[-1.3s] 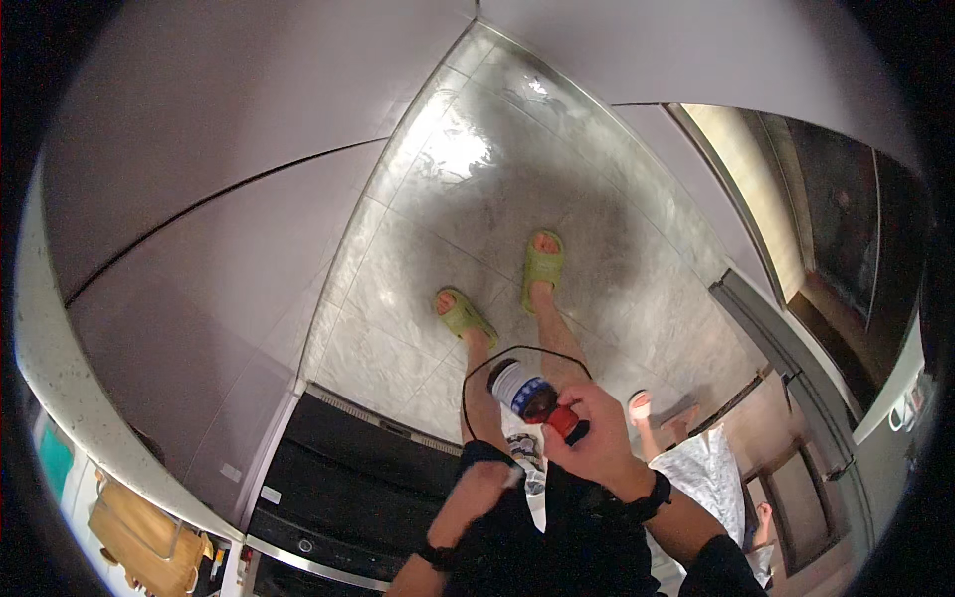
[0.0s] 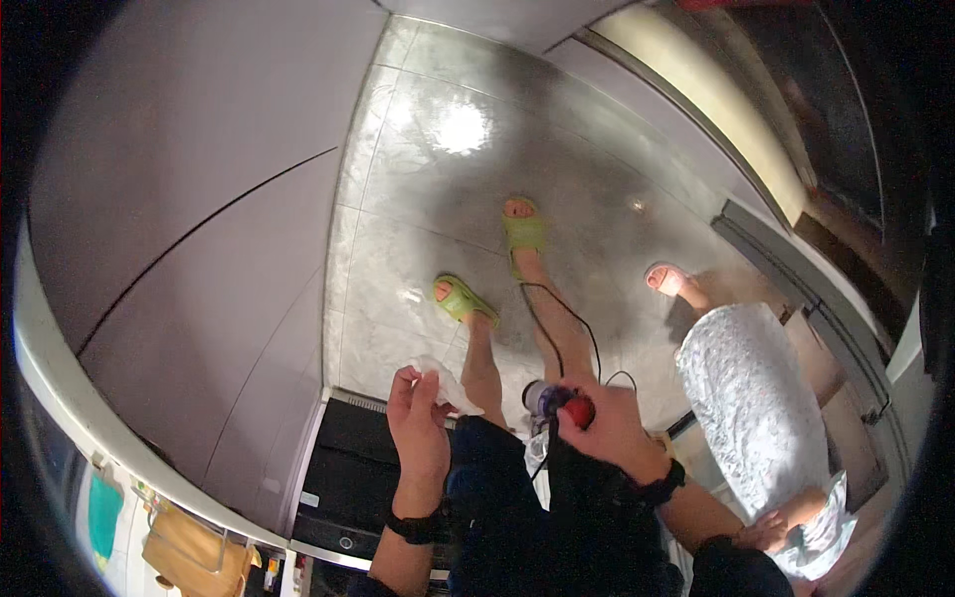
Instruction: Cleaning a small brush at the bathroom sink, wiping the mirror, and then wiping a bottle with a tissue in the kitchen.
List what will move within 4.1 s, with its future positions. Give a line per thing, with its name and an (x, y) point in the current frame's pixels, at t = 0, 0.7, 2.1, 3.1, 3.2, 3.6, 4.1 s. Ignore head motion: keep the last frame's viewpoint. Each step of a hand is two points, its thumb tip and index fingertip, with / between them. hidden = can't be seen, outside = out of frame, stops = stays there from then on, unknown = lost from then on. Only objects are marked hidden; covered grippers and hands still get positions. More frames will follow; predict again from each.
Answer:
dark sauce bottle with red cap: (557, 403) (578, 486) (637, 433) (619, 467) (622, 467) (621, 455) (610, 455)
white tissue: (445, 388) (471, 468) (592, 463) (615, 467) (616, 467) (611, 462) (599, 452)
left hand: (427, 375)/(432, 371) (464, 458)/(467, 452) (588, 464)/(591, 457) (613, 471)/(615, 464) (614, 470)/(615, 463) (602, 466)/(600, 464) (598, 465)/(591, 450)
right hand: (558, 415)/(564, 383) (586, 487)/(588, 474) (633, 437)/(638, 426) (616, 473)/(614, 459) (618, 473)/(616, 458) (620, 461)/(619, 449) (606, 462)/(601, 447)

